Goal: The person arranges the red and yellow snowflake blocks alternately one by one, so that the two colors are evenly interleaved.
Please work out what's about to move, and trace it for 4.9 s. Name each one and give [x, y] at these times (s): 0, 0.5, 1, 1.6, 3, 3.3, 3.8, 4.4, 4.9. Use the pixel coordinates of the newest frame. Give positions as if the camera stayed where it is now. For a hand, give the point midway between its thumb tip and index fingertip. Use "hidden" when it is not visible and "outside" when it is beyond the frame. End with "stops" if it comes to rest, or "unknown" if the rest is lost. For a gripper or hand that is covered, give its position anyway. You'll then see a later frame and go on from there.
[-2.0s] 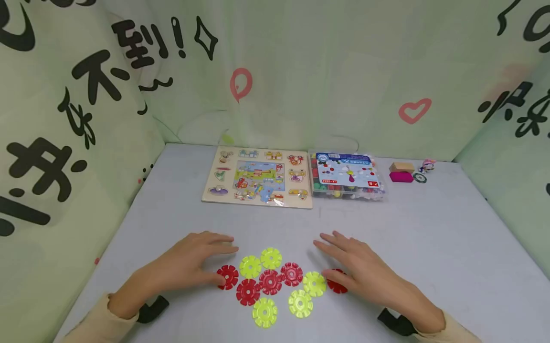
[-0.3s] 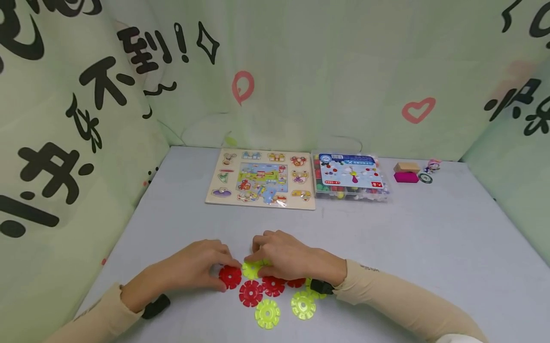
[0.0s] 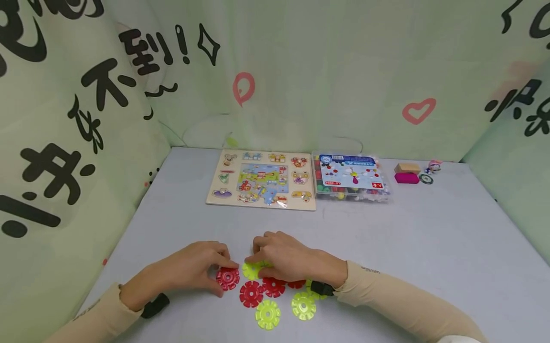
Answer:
red snowflake block: [228, 277] [218, 238] [215, 220] [216, 219] [216, 219] [216, 220] [215, 220] [215, 221] [219, 218]
yellow snowflake block: [253, 270] [253, 270] [252, 269] [251, 268] [244, 239] [238, 220] stops
left hand: [241, 280] [231, 242] [228, 222] [228, 222] [228, 222] [228, 222] [228, 222] [228, 222] [243, 224]
right hand: [259, 269] [259, 269] [259, 269] [257, 268] [248, 241] [242, 223] [240, 223] [244, 223] [286, 270]

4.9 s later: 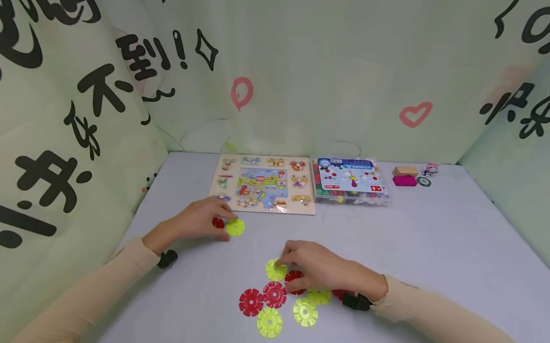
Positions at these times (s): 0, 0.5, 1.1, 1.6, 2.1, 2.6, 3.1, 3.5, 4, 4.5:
red snowflake block: [296, 282] [297, 281] [297, 278] [299, 270] [258, 228] [255, 229] stops
yellow snowflake block: [276, 270] [276, 270] [276, 270] [276, 270] [276, 270] [276, 270] [279, 271] [286, 271] [290, 264] [277, 229]
left hand: [242, 229] [244, 230] [244, 230] [245, 230] [245, 229] [245, 230] [265, 230] stops
right hand: [286, 275] [300, 282] [297, 280] [299, 273] [262, 230] [261, 231] [285, 274] [289, 275] [291, 265] [280, 232]

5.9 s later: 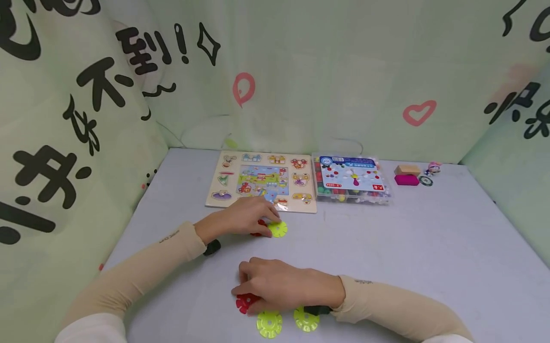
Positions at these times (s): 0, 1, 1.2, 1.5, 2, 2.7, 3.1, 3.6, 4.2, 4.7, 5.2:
red snowflake block: [247, 302] [280, 255] [297, 234] [297, 230] [298, 232] stops
yellow snowflake block: [270, 323] [270, 323] [270, 323] [270, 323] [270, 323] [272, 328] [278, 331] [286, 333] [320, 236] stops
left hand: [285, 229] [285, 229] [285, 229] [285, 230] [286, 230] [302, 232] stops
right hand: [251, 302] [281, 259] [296, 238] [298, 234] [297, 242] [278, 339] [277, 334] [286, 341] [319, 242] [318, 234] [285, 289]

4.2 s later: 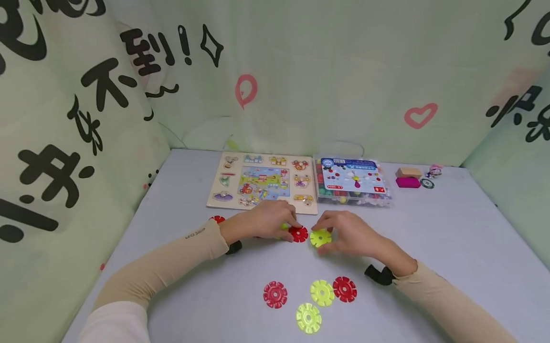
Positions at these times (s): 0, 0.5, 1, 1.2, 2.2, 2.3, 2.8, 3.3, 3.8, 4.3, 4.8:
red snowflake block: [275, 294] [275, 294] [275, 294] [276, 295] [283, 302] [284, 305] [298, 291] [340, 234] [340, 235] [340, 240] [340, 240]
left hand: [305, 234] [305, 234] [304, 234] [307, 234] [326, 238] [326, 238] [327, 238] [326, 238] [327, 239] [340, 238] [345, 238]
right hand: [320, 243] [319, 236] [286, 290] [279, 297] [287, 304] [287, 307] [301, 292] [341, 236] [340, 239] [320, 301] [323, 303]

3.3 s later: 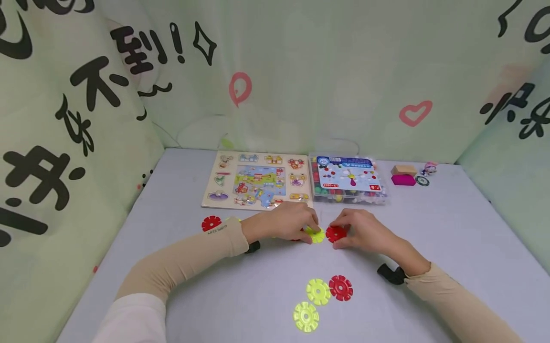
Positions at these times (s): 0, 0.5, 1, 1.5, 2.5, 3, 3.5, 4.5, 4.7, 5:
yellow snowflake block: [318, 292] [318, 292] [318, 295] [320, 297] [353, 247] [356, 236] [355, 239] stops
left hand: [322, 237] [323, 238] [336, 237] [341, 237] [341, 237] [341, 238] [341, 237] [362, 240] stops
right hand: [337, 235] [336, 238] [316, 300] [318, 302] [352, 249] [357, 238] [355, 243] [341, 291] [343, 292] [343, 298]

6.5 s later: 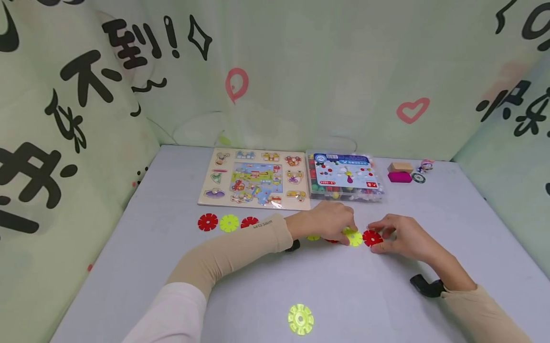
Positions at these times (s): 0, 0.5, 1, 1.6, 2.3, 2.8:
yellow snowflake block: [301, 319] [301, 319] [303, 322] [312, 329] [352, 302] [399, 242]
left hand: [359, 239] [377, 242] stops
right hand: [374, 237] [311, 309] [304, 324] [311, 330] [351, 305] [397, 242]

